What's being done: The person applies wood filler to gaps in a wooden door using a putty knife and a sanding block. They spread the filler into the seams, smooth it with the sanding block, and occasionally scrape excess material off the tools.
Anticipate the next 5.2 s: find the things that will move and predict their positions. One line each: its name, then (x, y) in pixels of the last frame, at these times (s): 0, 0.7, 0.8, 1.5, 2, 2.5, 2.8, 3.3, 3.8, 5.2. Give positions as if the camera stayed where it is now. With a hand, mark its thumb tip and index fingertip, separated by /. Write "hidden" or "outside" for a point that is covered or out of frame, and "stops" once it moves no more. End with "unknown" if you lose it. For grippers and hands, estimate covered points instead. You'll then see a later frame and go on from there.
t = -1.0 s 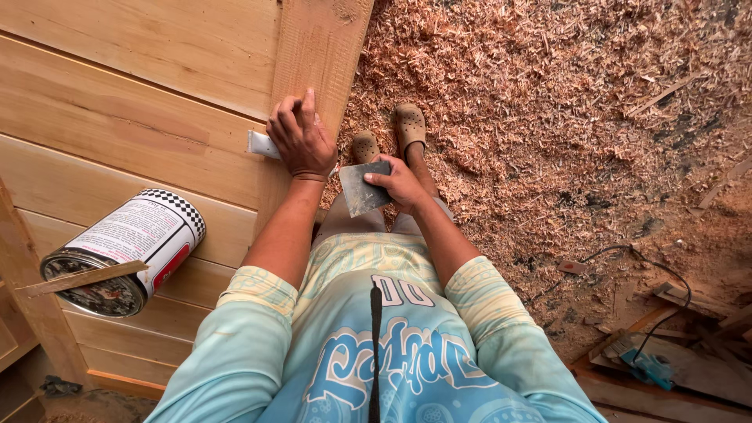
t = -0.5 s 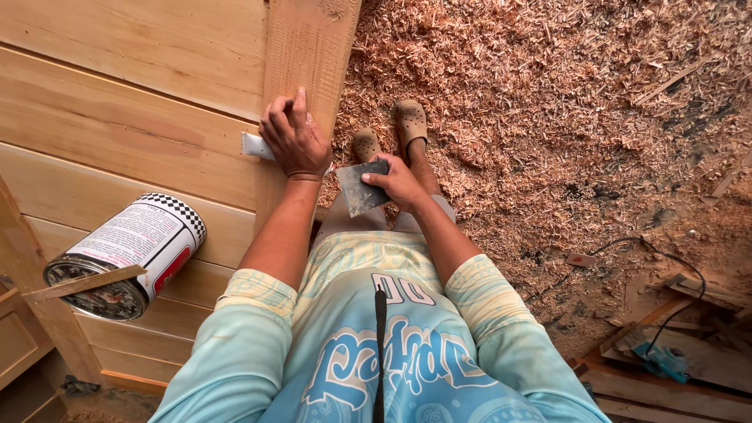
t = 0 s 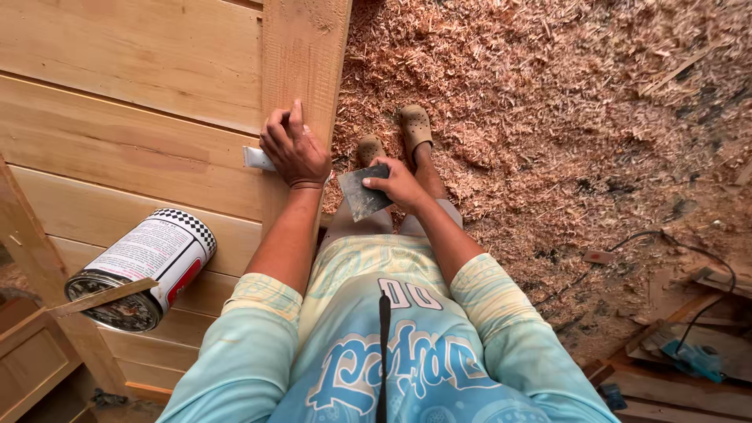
white squeeze tube with red tip: (264, 160) (265, 159) (265, 156) (269, 161) (269, 159) (272, 164) (270, 165) (295, 168) (298, 164) (300, 162)
left hand: (307, 126)/(294, 98) (308, 128)/(296, 100) (307, 127)/(296, 100) (307, 129)/(297, 101) (307, 131)/(296, 103) (309, 132)/(299, 106) (307, 133)/(296, 109) (251, 120)/(236, 104) (254, 112)/(235, 96) (257, 105)/(238, 88)
right hand: (363, 181)/(370, 175) (360, 182)/(366, 175) (359, 181)/(365, 175) (361, 183)/(366, 178) (357, 183)/(364, 175) (363, 189)/(365, 182) (373, 192)/(377, 184) (358, 185)/(364, 181) (357, 181)/(364, 177) (355, 174)/(364, 168)

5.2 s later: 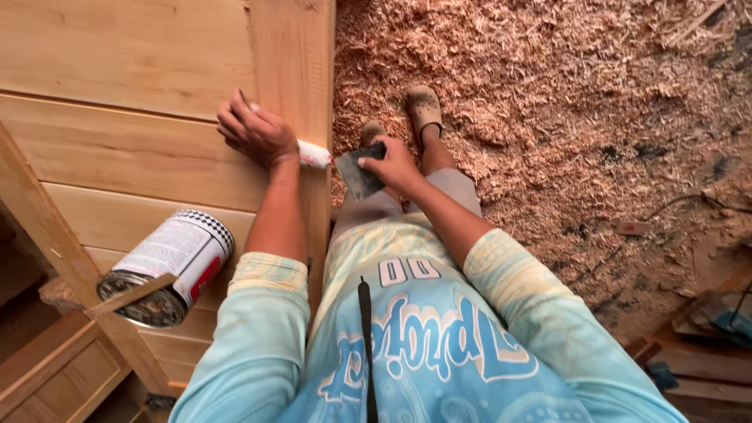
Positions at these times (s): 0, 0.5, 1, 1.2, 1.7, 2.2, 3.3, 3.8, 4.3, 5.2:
white squeeze tube with red tip: (305, 153) (315, 160) (320, 157) (322, 156) (322, 157) (322, 156) (325, 158) (260, 150) (260, 149) (300, 185)
left hand: (258, 100)/(238, 85) (273, 106)/(257, 95) (283, 104)/(261, 91) (284, 104)/(262, 90) (282, 104)/(262, 89) (282, 105)/(262, 89) (287, 107)/(268, 92) (287, 106)/(268, 92) (290, 105)/(267, 89) (315, 196)/(300, 166)

